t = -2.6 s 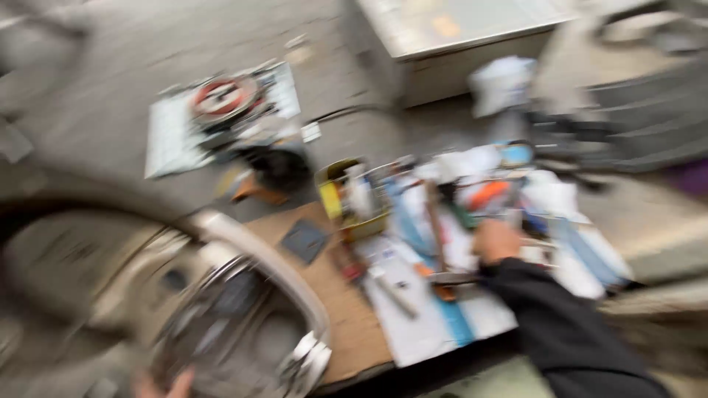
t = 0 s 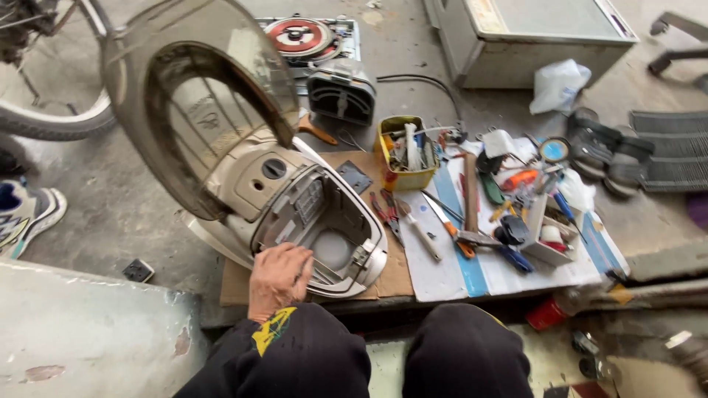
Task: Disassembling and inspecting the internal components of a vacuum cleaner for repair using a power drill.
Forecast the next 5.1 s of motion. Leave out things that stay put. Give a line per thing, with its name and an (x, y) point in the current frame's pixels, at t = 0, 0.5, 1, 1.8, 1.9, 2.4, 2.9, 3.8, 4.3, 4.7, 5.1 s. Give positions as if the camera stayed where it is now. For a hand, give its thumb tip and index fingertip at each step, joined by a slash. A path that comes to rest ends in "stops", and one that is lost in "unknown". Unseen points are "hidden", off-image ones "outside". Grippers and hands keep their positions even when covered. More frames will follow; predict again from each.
yellow and black cordless drill: hidden (427, 180) (400, 198) (398, 203) (399, 204) (410, 206) (407, 197) (411, 210) stops

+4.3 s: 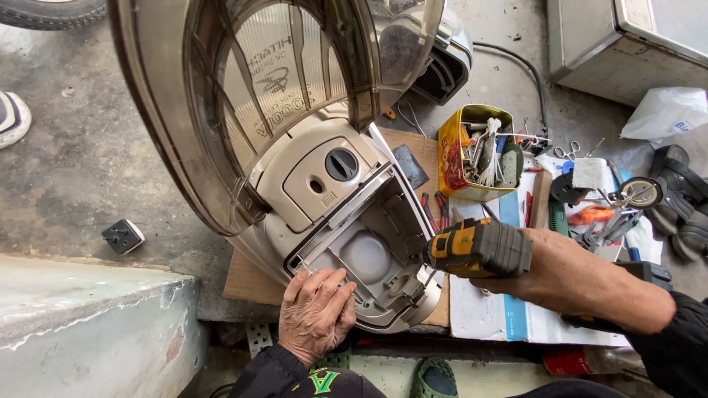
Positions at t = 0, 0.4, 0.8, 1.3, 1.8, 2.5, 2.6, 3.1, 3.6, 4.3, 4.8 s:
yellow and black cordless drill: (480, 250) (481, 254) (482, 256) (482, 258) (516, 298) (442, 313) (431, 327) (422, 318) (434, 305) (418, 322) (423, 319)
left hand: (350, 298)/(351, 288) (358, 297)/(359, 288) (394, 260)/(396, 258) (395, 256)/(398, 258) (365, 267)/(359, 271) (328, 297)/(326, 287) (327, 296)/(327, 284) (359, 295)/(353, 290) (347, 290)/(364, 302) (354, 293)/(362, 302) (351, 295)/(360, 301)
right hand: (478, 287)/(472, 256) (474, 287)/(480, 265) (476, 291)/(478, 262) (473, 292)/(475, 261) (486, 340)/(467, 296) (434, 348)/(427, 304) (445, 348)/(417, 290) (437, 338)/(408, 289) (437, 338)/(427, 302) (433, 349)/(411, 294) (432, 349)/(416, 292)

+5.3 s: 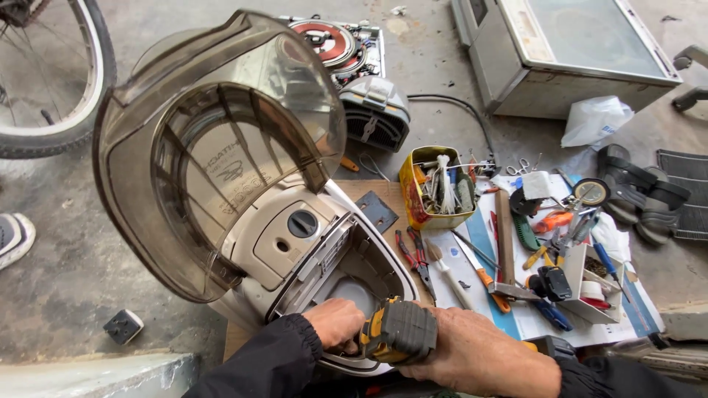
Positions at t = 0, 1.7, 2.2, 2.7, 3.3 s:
beige and gray canister vacuum cleaner: (308, 258) (308, 258) (301, 252) (308, 262) (334, 272)
left hand: (340, 343)/(337, 335) (369, 323)/(362, 296) (382, 349)/(369, 303) (412, 369)/(388, 302) outside/(49, 153)

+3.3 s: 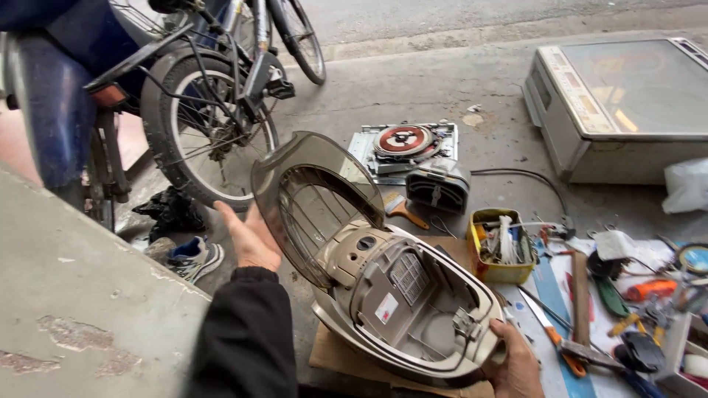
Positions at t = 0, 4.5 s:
beige and gray canister vacuum cleaner: (389, 282) (396, 304)
left hand: (223, 203)/(259, 192) (381, 338)/(339, 278)
right hand: (492, 317)/(488, 317) (518, 378)/(545, 349)

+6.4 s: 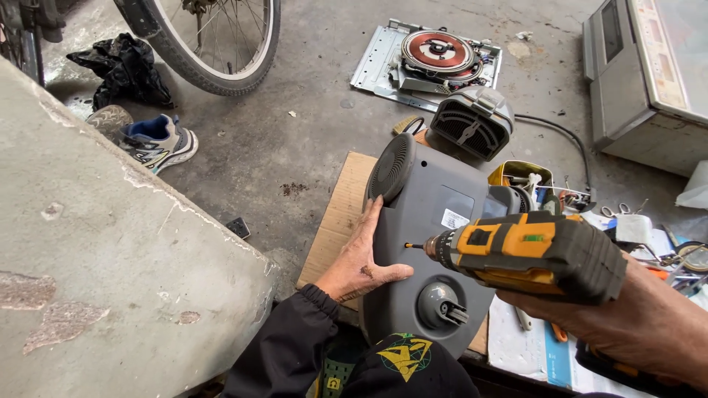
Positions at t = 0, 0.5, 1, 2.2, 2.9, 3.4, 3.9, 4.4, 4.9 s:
yellow and black cordless drill: (533, 254) (539, 249) (525, 244) (651, 302) (594, 267) (590, 274) (595, 272) (597, 279) outside
left hand: (410, 269)/(378, 196) (412, 261)/(379, 200) (406, 251)/(403, 241) (387, 236)/(379, 237) (390, 239)/(382, 240) (465, 256)/(463, 252) (473, 268)/(479, 258) (479, 262)/(481, 256) (484, 259)/(476, 254)
right hand: (558, 289)/(507, 291) (509, 294)/(494, 275) (499, 290)/(489, 266) (599, 327)/(608, 345) (571, 308)/(549, 264) (569, 315)/(563, 289) (573, 314)/(561, 291) (572, 316)/(575, 301) outside/(697, 347)

